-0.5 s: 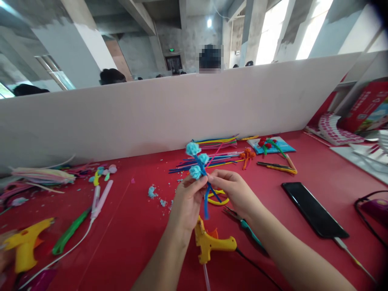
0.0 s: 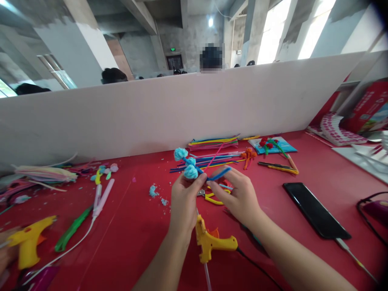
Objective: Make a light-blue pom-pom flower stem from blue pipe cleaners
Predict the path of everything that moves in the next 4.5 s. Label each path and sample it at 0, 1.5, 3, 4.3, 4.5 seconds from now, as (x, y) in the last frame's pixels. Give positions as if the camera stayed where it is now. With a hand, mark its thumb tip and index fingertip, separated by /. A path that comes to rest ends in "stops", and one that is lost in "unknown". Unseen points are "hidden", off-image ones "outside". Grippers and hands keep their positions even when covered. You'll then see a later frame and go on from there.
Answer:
light-blue pom-pom flower stem: (192, 167) (190, 168) (191, 172) (208, 167) (226, 158)
left hand: (205, 174)/(201, 175) (204, 176)/(199, 181) (209, 178)/(202, 179) (218, 191)/(209, 175) (218, 189)/(214, 178)
right hand: (213, 182)/(213, 187) (214, 185)/(216, 188) (215, 185)/(216, 188) (215, 183)/(219, 184) (223, 168)/(226, 173)

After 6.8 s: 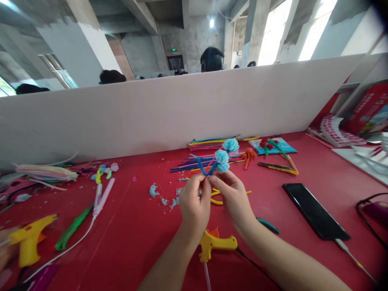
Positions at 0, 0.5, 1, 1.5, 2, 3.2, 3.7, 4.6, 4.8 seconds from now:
light-blue pom-pom flower stem: (221, 159) (224, 164) (207, 155) (222, 161) (220, 160) (223, 159) (222, 162) (220, 157) (215, 158)
left hand: (209, 180)/(210, 183) (211, 183)/(213, 191) (202, 174)/(204, 180) (208, 179)/(208, 182) (218, 186)/(221, 194) (211, 179)/(211, 188) (209, 187)/(212, 185) (210, 181)/(212, 188) (210, 184)/(212, 188)
right hand: (212, 177)/(214, 177) (216, 181)/(214, 182) (213, 173)/(214, 179) (215, 177)/(219, 181) (220, 180)/(221, 183) (217, 174)/(217, 182) (212, 177)/(216, 183) (217, 175)/(214, 180) (214, 175)/(218, 181)

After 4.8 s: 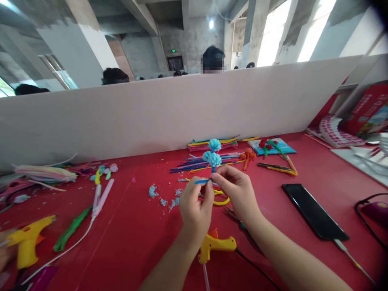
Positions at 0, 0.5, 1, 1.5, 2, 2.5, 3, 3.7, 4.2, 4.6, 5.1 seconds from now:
light-blue pom-pom flower stem: (213, 158) (226, 160) (221, 157) (226, 159) (220, 160) (226, 158) (231, 162) (226, 160) (230, 166) (215, 158) (226, 159)
left hand: (209, 184)/(211, 188) (211, 182)/(213, 191) (207, 180)/(208, 189) (208, 184)/(210, 189) (210, 183)/(213, 195) (212, 189)/(216, 188) (214, 189)/(218, 201) (210, 185)/(212, 191) (213, 186)/(216, 197) (210, 187)/(213, 192) (210, 182)/(214, 195)
right hand: (213, 175)/(217, 181) (217, 179)/(220, 185) (213, 175)/(213, 181) (216, 178)/(219, 185) (216, 180)/(216, 184) (217, 178)/(219, 182) (220, 184)/(221, 189) (215, 175)/(221, 184) (218, 181)/(219, 189) (214, 174)/(219, 183) (217, 179)/(222, 186)

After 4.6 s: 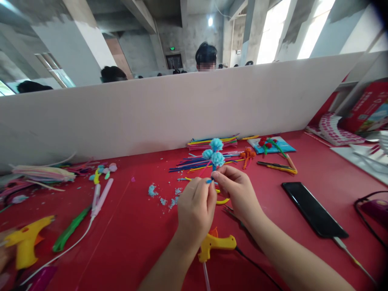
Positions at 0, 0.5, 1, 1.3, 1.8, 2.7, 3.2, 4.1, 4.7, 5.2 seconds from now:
light-blue pom-pom flower stem: (215, 157) (226, 158) (225, 157) (229, 159) (223, 160) (225, 156) (214, 160) (220, 156) (226, 154) (220, 160)

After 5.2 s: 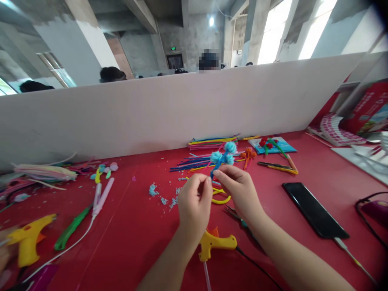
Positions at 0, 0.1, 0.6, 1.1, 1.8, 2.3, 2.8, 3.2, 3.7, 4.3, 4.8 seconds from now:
light-blue pom-pom flower stem: (222, 159) (221, 155) (223, 155) (221, 152) (216, 162) (233, 166) (271, 146) (266, 148) stops
bundle of multicolored pipe cleaners: (214, 143) (214, 143) (214, 143) (214, 143) (214, 143) (214, 143) (214, 143) (214, 143) (212, 141) (226, 126) (224, 154)
left hand: (209, 181)/(212, 188) (212, 182)/(214, 188) (214, 184)/(215, 189) (216, 180)/(219, 187) (215, 177)/(211, 173) (230, 181)/(225, 177) (198, 201)/(200, 194) (204, 198)/(210, 194) (203, 197)/(208, 196) (209, 189)/(211, 186) (224, 154)/(227, 157)
right hand: (215, 172)/(218, 180) (215, 172)/(220, 180) (219, 174)/(223, 182) (220, 172)/(221, 181) (217, 181)/(212, 185) (234, 182)/(233, 185) (264, 151)/(264, 154) (210, 160)/(209, 157) (220, 140)/(220, 136) (236, 129)/(235, 124) (241, 159)/(236, 151)

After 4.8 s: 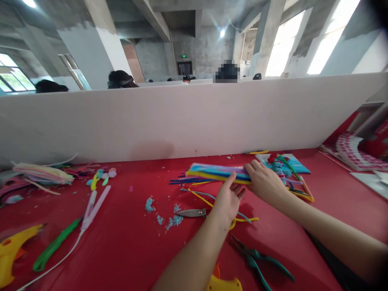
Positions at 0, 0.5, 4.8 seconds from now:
bundle of multicolored pipe cleaners: (233, 175) (229, 180) (247, 231)
left hand: (233, 174)/(236, 177) (232, 182)/(230, 182) unknown
right hand: (251, 180)/(246, 170) (242, 196)/(227, 171) (257, 250)/(247, 203)

